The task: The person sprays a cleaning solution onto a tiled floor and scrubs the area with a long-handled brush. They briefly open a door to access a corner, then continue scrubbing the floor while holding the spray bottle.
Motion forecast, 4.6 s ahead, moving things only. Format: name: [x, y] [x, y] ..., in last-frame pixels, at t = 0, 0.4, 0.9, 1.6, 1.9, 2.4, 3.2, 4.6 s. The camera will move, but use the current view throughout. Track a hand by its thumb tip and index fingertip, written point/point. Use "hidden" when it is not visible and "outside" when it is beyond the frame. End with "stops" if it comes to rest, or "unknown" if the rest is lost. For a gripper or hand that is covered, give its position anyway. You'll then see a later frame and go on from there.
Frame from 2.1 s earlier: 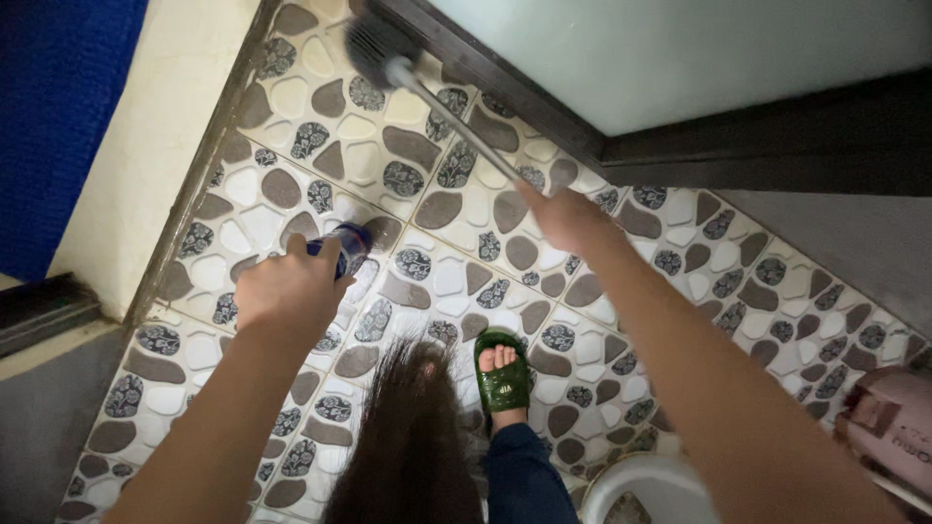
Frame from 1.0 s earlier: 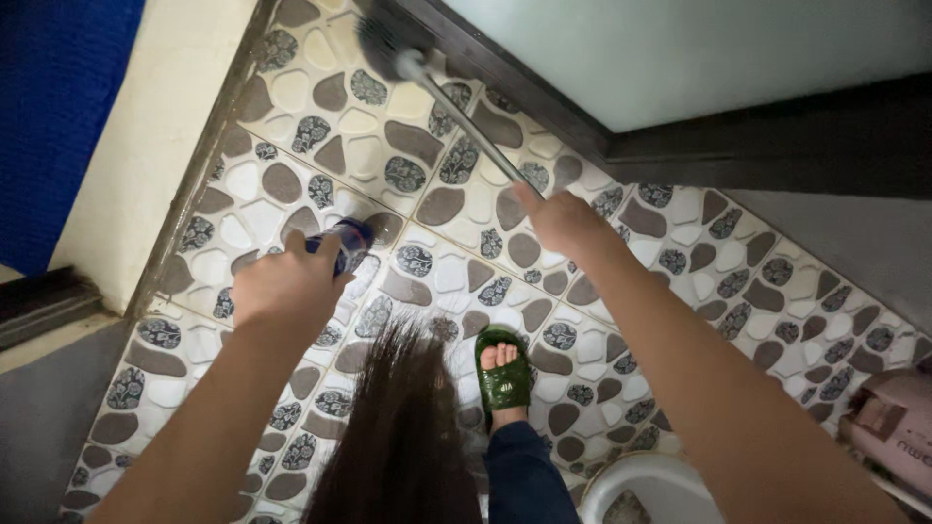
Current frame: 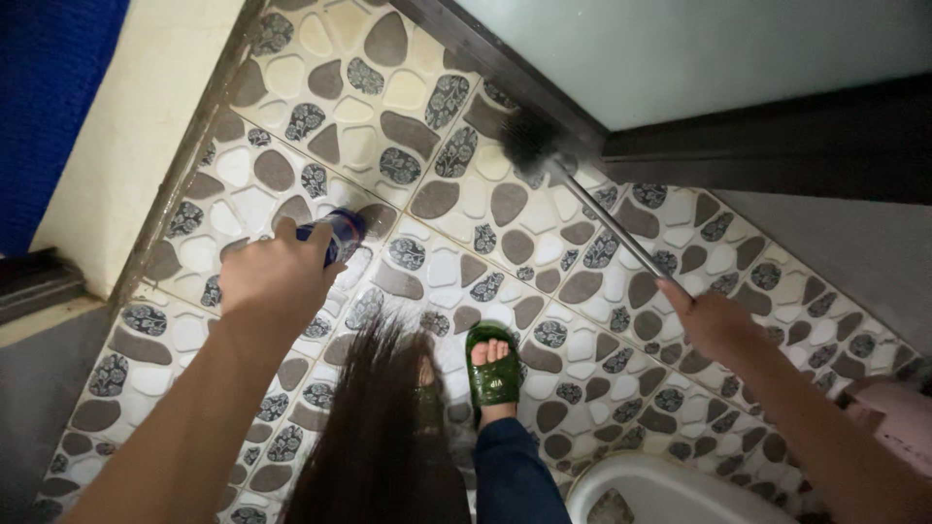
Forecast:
grey long-handled scrub brush: [594, 208] [439, 94] [578, 208] [483, 131] [425, 98] [556, 302] [458, 196] [437, 120]
right hand: [663, 280]/[695, 334] [503, 164]/[543, 202] [646, 293]/[682, 349] [542, 199]/[578, 244] [492, 177]/[532, 231] [622, 378]/[651, 424] [530, 283]/[560, 328] [513, 216]/[538, 227]

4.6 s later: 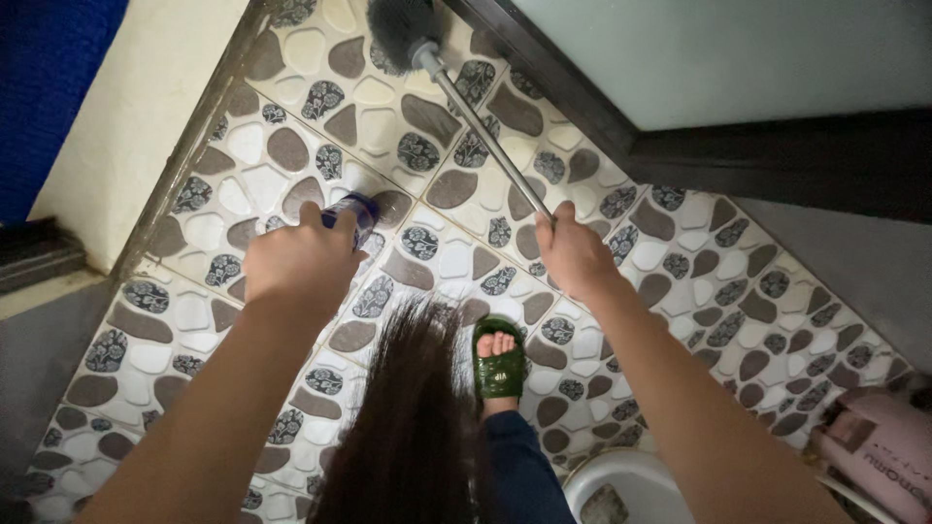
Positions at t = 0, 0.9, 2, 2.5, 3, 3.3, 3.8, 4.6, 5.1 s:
grey long-handled scrub brush: [466, 112] [531, 127] [580, 161] [461, 56] [502, 83] [590, 161] [477, 72] [484, 202] [408, 111]
left hand: [367, 258]/[338, 229] [346, 252]/[342, 225] [347, 263]/[344, 230] [352, 253]/[348, 226] [373, 261]/[346, 231] [374, 263]/[348, 233] [371, 264]/[344, 235] [371, 262]/[343, 235] [362, 259]/[348, 226]
right hand: [537, 215]/[559, 227] [612, 218]/[633, 223] [661, 244]/[686, 263] [539, 143]/[560, 173] [596, 160]/[619, 198] [677, 232]/[697, 263] [552, 154]/[583, 180] [547, 300]/[562, 344] [480, 205]/[503, 254]

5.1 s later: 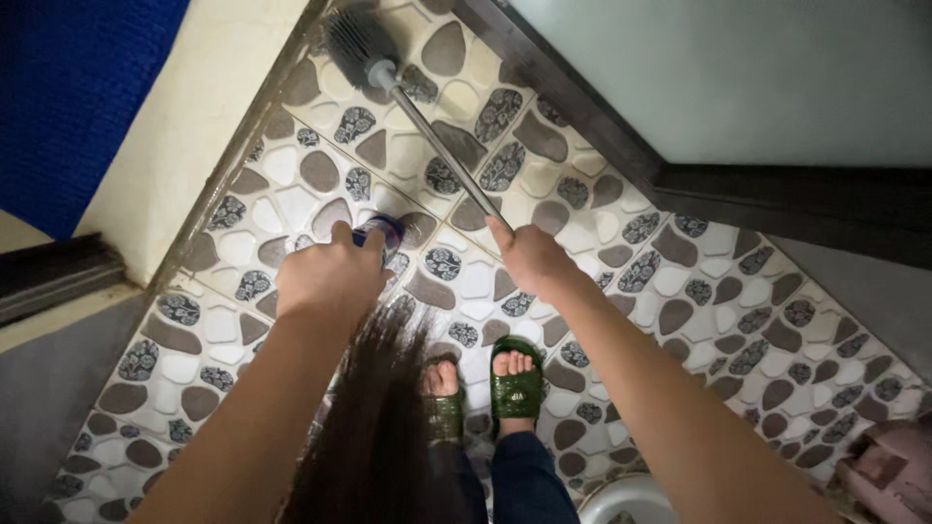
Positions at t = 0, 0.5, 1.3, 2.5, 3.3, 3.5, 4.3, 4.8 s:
grey long-handled scrub brush: [425, 128] [549, 301] [458, 97] [665, 343] [772, 480] [777, 483] [816, 399] [803, 347]
blue cleaner bottle with red cap: [377, 237] [372, 228] [381, 238] [416, 390] stops
dark-framed frosted glass door: [728, 84] [728, 84] [728, 84] [728, 84] hidden outside hidden hidden
left hand: [378, 273]/[365, 240] [391, 274]/[364, 247] [393, 270]/[370, 237] [565, 365]/[537, 313] unknown
right hand: [494, 221]/[515, 269] [618, 380]/[636, 413] [522, 180]/[545, 219] [747, 411]/[734, 402] [843, 509]/[840, 515] [839, 515]/[842, 510] [869, 407]/[864, 400] [848, 341]/[835, 328]

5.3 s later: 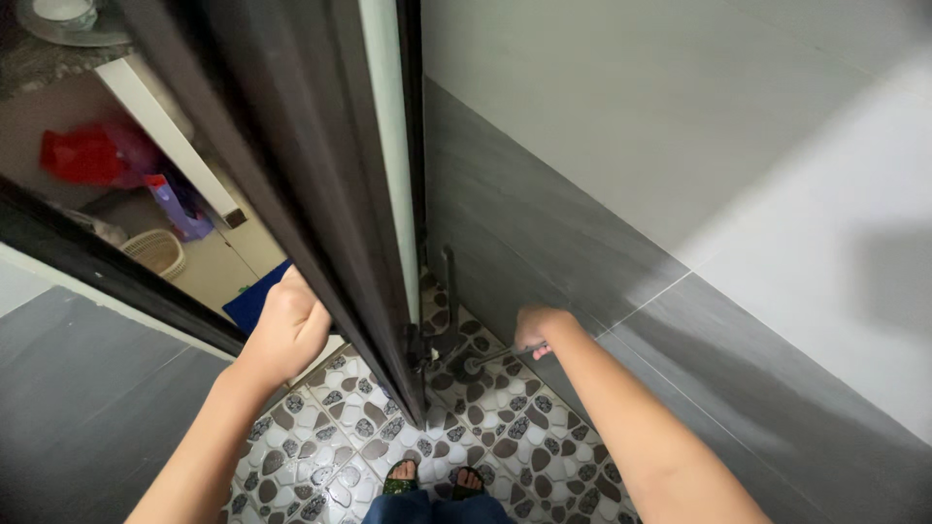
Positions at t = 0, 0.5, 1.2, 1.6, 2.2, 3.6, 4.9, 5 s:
grey long-handled scrub brush: [499, 355] [537, 371] [503, 368] [487, 371] [467, 376] [375, 384] [320, 398] [323, 395]
blue cleaner bottle with red cap: [360, 367] [360, 367] [360, 367] [360, 367] [360, 367] [339, 324] [356, 360] [352, 356]
dark-framed frosted glass door: [342, 182] [309, 196] [320, 216] [460, 224] stops
left hand: [332, 292]/[334, 306] [268, 345]/[271, 327] [245, 321]/[249, 313] [307, 402]/[287, 382] [316, 396]/[304, 382] [364, 354]/[354, 319] [371, 359]/[375, 344] [362, 367]/[366, 348]
right hand: [523, 346]/[533, 349] [565, 372]/[574, 377] [530, 362]/[540, 369] [517, 364]/[527, 370] [487, 372]/[508, 377] [388, 398]/[395, 399] [332, 393]/[340, 384] [333, 392]/[340, 384]

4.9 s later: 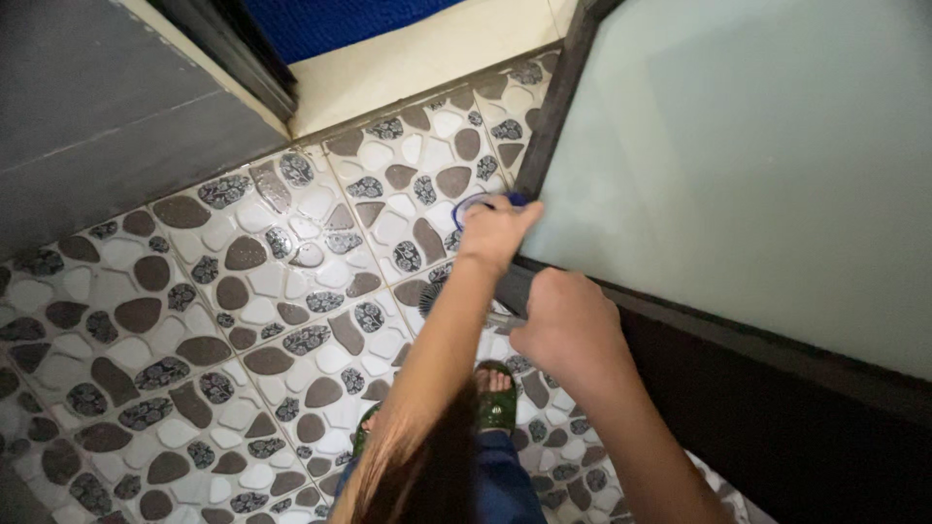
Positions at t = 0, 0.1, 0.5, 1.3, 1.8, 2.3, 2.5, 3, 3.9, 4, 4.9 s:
grey long-handled scrub brush: [488, 316] [496, 316] [500, 348] [492, 390] [388, 260] [396, 188] [432, 171] [490, 169] [533, 171] [546, 178] [580, 169]
blue cleaner bottle with red cap: [488, 210] [492, 204] [418, 256] [378, 318] [359, 304] [370, 270] [370, 235] [384, 164] [393, 157] stops
dark-framed frosted glass door: [743, 204] [743, 204] [743, 204] [720, 165] [509, 53] [371, 98] [362, 98] [327, 78] [338, 15] [346, 8] [356, 16]
left hand: [512, 222]/[530, 203] [494, 227]/[517, 202] [412, 304]/[432, 254] [379, 351]/[393, 322] [367, 331]/[378, 297] [351, 286]/[364, 261] [352, 257]/[361, 228] [360, 185]/[355, 151] stops
right hand: [529, 334]/[543, 321] [529, 333]/[542, 322] [554, 411]/[569, 403] [554, 427]/[579, 388] [427, 256]/[453, 235] [440, 188]/[447, 132] [486, 183]/[500, 150] [543, 207]/[548, 192] [567, 250]/[570, 228] [579, 269]/[583, 245] [587, 249]/[596, 234]

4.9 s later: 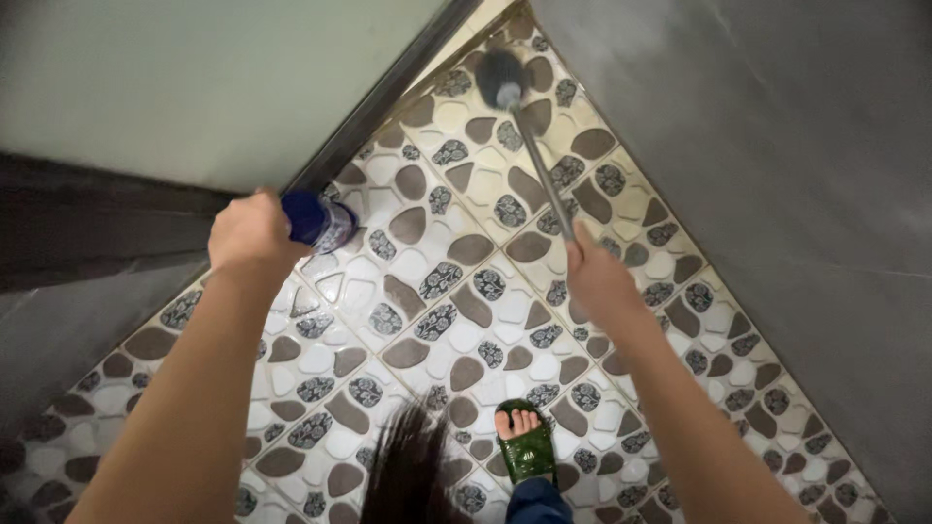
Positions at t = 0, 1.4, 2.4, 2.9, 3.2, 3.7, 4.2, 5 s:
grey long-handled scrub brush: [534, 156] [531, 158] [532, 148] [551, 240] [545, 163] [534, 165] [578, 128] [564, 95]
dark-framed frosted glass door: [189, 102] [258, 108] stops
right hand: [571, 245]/[579, 222] [551, 248]/[561, 229] [551, 224]/[556, 218] [581, 338]/[590, 321] [567, 238]/[573, 244] [556, 225]/[528, 261] [607, 205]/[627, 191] [583, 132]/[570, 146]

